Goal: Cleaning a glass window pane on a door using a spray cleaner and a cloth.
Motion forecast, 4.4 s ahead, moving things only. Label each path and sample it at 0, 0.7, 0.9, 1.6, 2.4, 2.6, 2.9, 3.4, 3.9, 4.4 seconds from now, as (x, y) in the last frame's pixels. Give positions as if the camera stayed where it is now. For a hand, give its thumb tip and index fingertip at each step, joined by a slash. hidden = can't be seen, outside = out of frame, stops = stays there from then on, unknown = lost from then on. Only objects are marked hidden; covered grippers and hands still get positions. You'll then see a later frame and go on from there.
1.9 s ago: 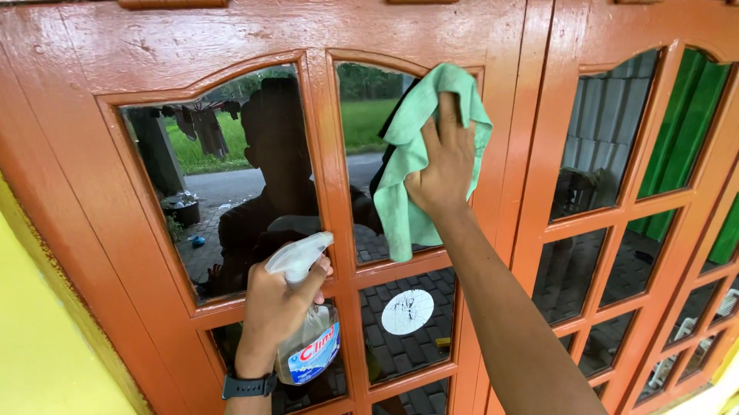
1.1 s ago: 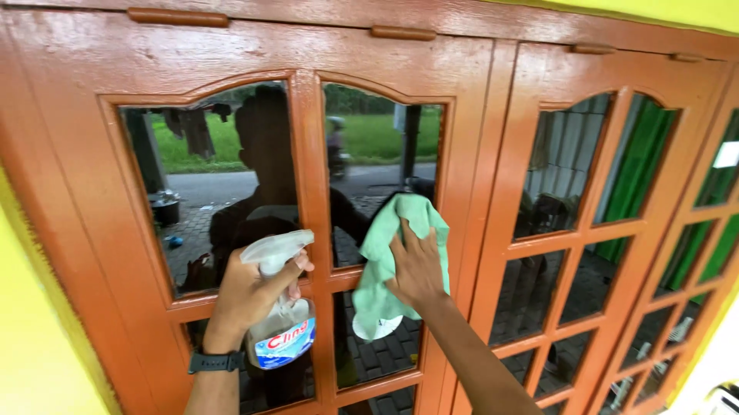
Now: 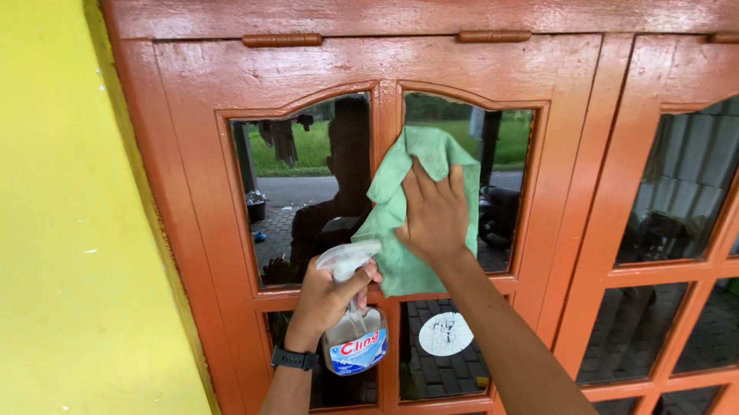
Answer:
green cleaning cloth: (418, 207) (420, 262) (417, 216) (417, 202) (502, 186) (495, 215) (483, 273) (508, 155) (477, 302) (459, 150)
clear Cling spray bottle: (353, 317) (356, 318) (355, 317) (355, 317) (348, 313) (347, 311) (345, 313) (352, 308) (357, 318) (375, 320)
left hand: (371, 267)/(377, 260) (372, 267)/(379, 255) (371, 267)/(378, 255) (373, 271)/(380, 263) (371, 270)/(379, 258) (370, 268)/(380, 251) (371, 269)/(381, 254) (377, 268)/(385, 251) stops
right hand: (404, 216)/(410, 169) (409, 275)/(411, 234) (406, 222)/(409, 174) (401, 204)/(410, 151) (498, 169)/(511, 149) (493, 194)/(510, 174) (484, 263)/(500, 238) (481, 156)/(514, 102) (493, 336)/(456, 285) (447, 159)/(445, 96)

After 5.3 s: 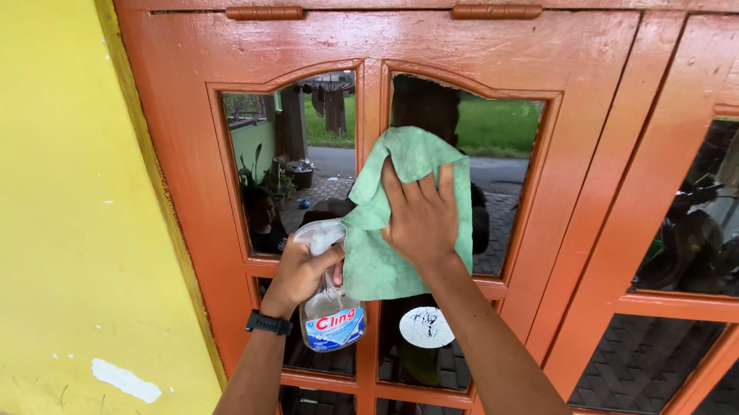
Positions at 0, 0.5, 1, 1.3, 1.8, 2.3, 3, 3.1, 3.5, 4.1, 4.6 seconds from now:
green cleaning cloth: (406, 214) (397, 240) (433, 123) (413, 128) (407, 192) (403, 266) (411, 180) (429, 184) (465, 199) (413, 124) (409, 162)
clear Cling spray bottle: (329, 295) (320, 295) (322, 292) (324, 291) (323, 292) (318, 298) (307, 298) (308, 296) (304, 298) (316, 295) (322, 290)
left hand: (342, 250)/(342, 251) (343, 248)/(346, 249) (342, 243)/(351, 228) (342, 243)/(350, 227) (340, 241)/(346, 236) (337, 244)/(346, 227) (336, 250)/(350, 229) (337, 248)/(350, 233) (337, 252)/(350, 237) (342, 248)/(357, 239) (344, 246)/(351, 241)
right hand: (393, 212)/(389, 160) (389, 248)/(384, 198) (410, 148)/(415, 63) (394, 120)/(393, 60) (385, 187)/(390, 142) (399, 293)/(397, 250) (407, 169)/(404, 101) (429, 171)/(430, 109) (468, 172)/(489, 133) (399, 122)/(404, 53) (377, 151)/(390, 104)

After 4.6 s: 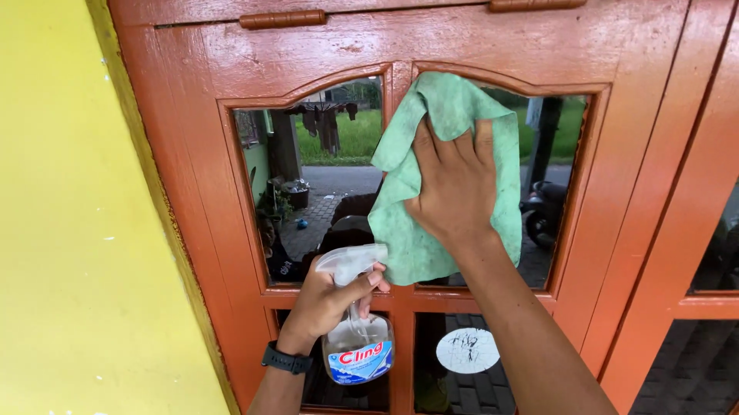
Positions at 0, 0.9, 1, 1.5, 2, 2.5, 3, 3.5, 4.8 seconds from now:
green cleaning cloth: (445, 179) (473, 232) (476, 175) (437, 167) (435, 221) (437, 297) (436, 180) (550, 210) (469, 260)
clear Cling spray bottle: (356, 325) (359, 331) (358, 329) (353, 333) (344, 336) (343, 334) (350, 324) stops
left hand: (376, 275)/(382, 268) (376, 285)/(391, 257) (377, 284)/(392, 259) (374, 290)/(390, 276) (372, 289)/(384, 279) (368, 279)/(385, 258) (366, 275)/(383, 257) (367, 278)/(382, 262) (372, 279)/(388, 253)
right hand: (408, 169)/(421, 118) (468, 237)/(459, 187) (457, 171)/(458, 111) (404, 153)/(420, 107) (424, 233)/(422, 185) (437, 316)/(427, 272) (429, 149)/(426, 100) (546, 193)/(542, 148) (470, 267)/(474, 231)

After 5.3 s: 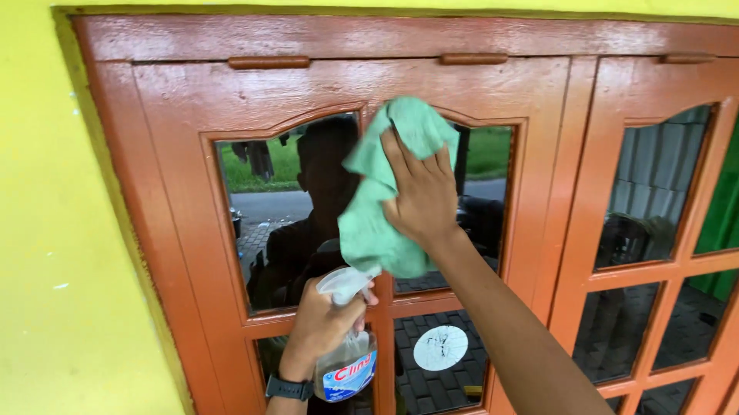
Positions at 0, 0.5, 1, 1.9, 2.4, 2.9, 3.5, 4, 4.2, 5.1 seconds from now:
green cleaning cloth: (395, 188) (417, 324) (411, 206) (435, 200) (441, 300) (410, 153) (422, 247) (450, 264) (492, 146) (495, 211)
clear Cling spray bottle: (346, 342) (348, 342) (346, 340) (347, 344) (347, 343) (347, 343) (350, 343) (351, 344) (355, 343) (363, 344)
left hand: (362, 299)/(373, 285) (355, 297)/(370, 281) (359, 294)/(372, 277) (366, 302)/(380, 279) (371, 297)/(381, 279) (374, 295)/(380, 276) (365, 295)/(379, 277) (363, 293)/(374, 268) (364, 293)/(376, 267) (361, 298)/(372, 282)
right hand: (391, 193)/(387, 130) (419, 345)/(408, 308) (408, 192)/(400, 138) (435, 199)/(416, 172) (450, 285)/(437, 252) (396, 142)/(397, 93) (405, 250)/(407, 213) (441, 261)/(450, 206) (457, 143)/(491, 70) (482, 216)/(504, 158)

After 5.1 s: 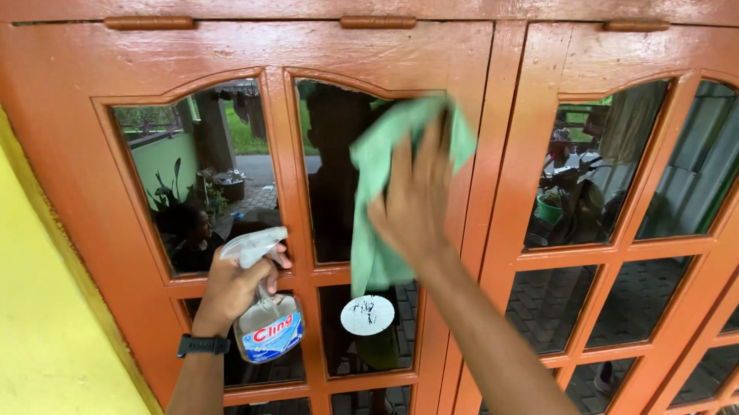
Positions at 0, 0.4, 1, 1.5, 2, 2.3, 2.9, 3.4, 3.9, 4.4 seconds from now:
green cleaning cloth: (398, 184) (394, 154) (395, 206) (390, 226) (390, 300) (394, 199) (322, 172) (302, 235) (344, 126) (336, 177)
clear Cling spray bottle: (264, 304) (262, 304) (261, 306) (256, 306) (255, 305) (256, 309) (256, 309) (248, 310) (254, 309) (255, 308)
right hand: (388, 189)/(408, 129) (369, 145)/(395, 98) (369, 199)/(393, 161) (377, 227)/(386, 194) (362, 295)/(387, 261) (380, 183)/(394, 142) (300, 129)/(311, 98) (293, 213)/(287, 174) (325, 116)/(325, 45) (312, 175)/(310, 129)

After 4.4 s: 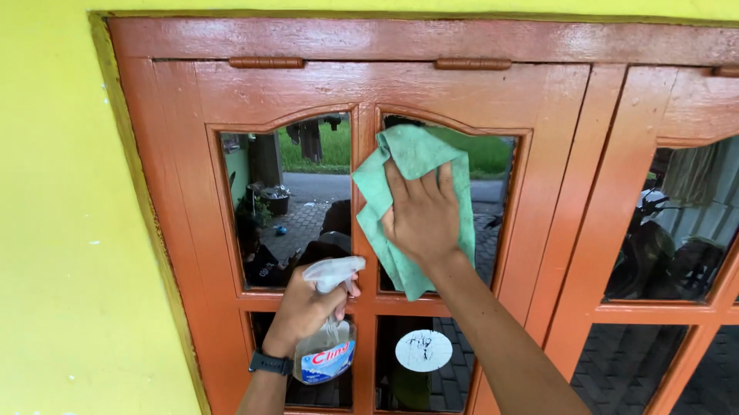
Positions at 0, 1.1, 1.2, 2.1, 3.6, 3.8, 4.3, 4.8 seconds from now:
green cleaning cloth: (413, 207) (415, 214) (417, 238) (460, 169) (389, 244) (384, 217) (392, 307) (391, 207)
left hand: (345, 288)/(359, 271) (349, 287)/(364, 269) (349, 287)/(363, 269) (346, 285)/(360, 259) (353, 287)/(353, 274) (349, 282)/(355, 283) (341, 281)/(354, 276) (352, 289)/(356, 288)
right hand: (390, 204)/(393, 161) (401, 218)/(395, 154) (403, 245)/(397, 185) (450, 156)/(469, 124) (379, 240)/(392, 200) (372, 206)/(385, 155) (382, 322)/(390, 281) (387, 183)/(397, 144)

